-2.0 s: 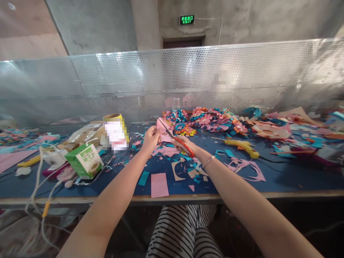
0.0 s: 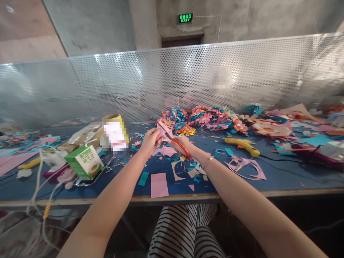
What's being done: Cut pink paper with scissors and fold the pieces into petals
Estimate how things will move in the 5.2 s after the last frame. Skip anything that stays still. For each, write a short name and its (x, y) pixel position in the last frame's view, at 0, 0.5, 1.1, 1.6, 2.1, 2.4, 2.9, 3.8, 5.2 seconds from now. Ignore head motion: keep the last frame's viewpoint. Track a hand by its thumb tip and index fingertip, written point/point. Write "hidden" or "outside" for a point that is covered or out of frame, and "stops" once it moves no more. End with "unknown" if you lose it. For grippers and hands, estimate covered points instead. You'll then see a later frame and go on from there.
red-handled scissors: (176, 143) (176, 143) (181, 141) (183, 149) stops
left hand: (162, 129)/(160, 133) (165, 131)/(163, 136) (163, 132)/(161, 132) (169, 137)/(164, 137) (172, 136)/(170, 138) (171, 139)/(169, 136) (170, 139)/(169, 136) (168, 136)/(168, 137) (177, 142)/(173, 142)
right hand: (165, 142)/(173, 147) (165, 140)/(175, 148) (179, 142)/(184, 140) (172, 139)/(171, 140) (171, 140)/(175, 142) (173, 139)/(174, 137) (173, 139)/(173, 136) (172, 137)/(173, 135) (173, 133)/(174, 133)

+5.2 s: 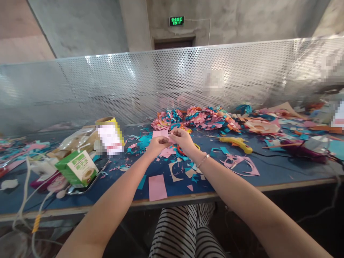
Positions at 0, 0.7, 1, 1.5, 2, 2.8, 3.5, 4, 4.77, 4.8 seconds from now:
left hand: (174, 143)/(169, 144) (174, 146)/(171, 144) (173, 146)/(170, 146) (172, 142)/(168, 146) (167, 139)/(165, 142) (170, 141)/(168, 144) (166, 136)/(163, 139) (167, 138)/(164, 141) (168, 139)/(168, 137) (168, 139)/(167, 137)
right hand: (169, 135)/(171, 135) (172, 133)/(175, 135) (171, 133)/(175, 136) (170, 132)/(172, 133) (168, 138)/(172, 139) (169, 136)/(172, 136) (175, 131)/(177, 133) (170, 137)/(170, 138) stops

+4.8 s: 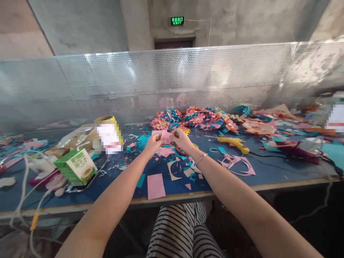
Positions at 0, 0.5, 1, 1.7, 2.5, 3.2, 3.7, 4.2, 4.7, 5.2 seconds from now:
left hand: (167, 139)/(166, 136) (163, 139)/(165, 135) (167, 139)/(164, 136) (172, 144)/(168, 139) (166, 138)/(167, 142) (163, 140)/(164, 138) (160, 139)/(165, 137) (165, 138)/(163, 137) stops

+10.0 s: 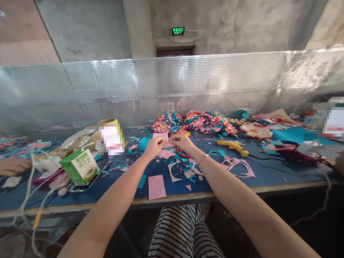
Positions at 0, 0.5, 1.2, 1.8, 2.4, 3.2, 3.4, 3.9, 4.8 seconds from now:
left hand: (167, 141)/(166, 145) (165, 141)/(164, 146) (165, 139)/(164, 140) (167, 139)/(166, 140) (170, 140)/(170, 139) (168, 138)/(169, 134) (168, 138)/(169, 134) (167, 138)/(167, 136) (167, 139)/(166, 139)
right hand: (168, 142)/(168, 141) (168, 141)/(169, 141) (171, 138)/(168, 135) (174, 139)/(168, 138) (174, 139)/(169, 138) (170, 138)/(168, 137) (170, 137)/(168, 137) (170, 140)/(169, 136) (169, 140)/(170, 141)

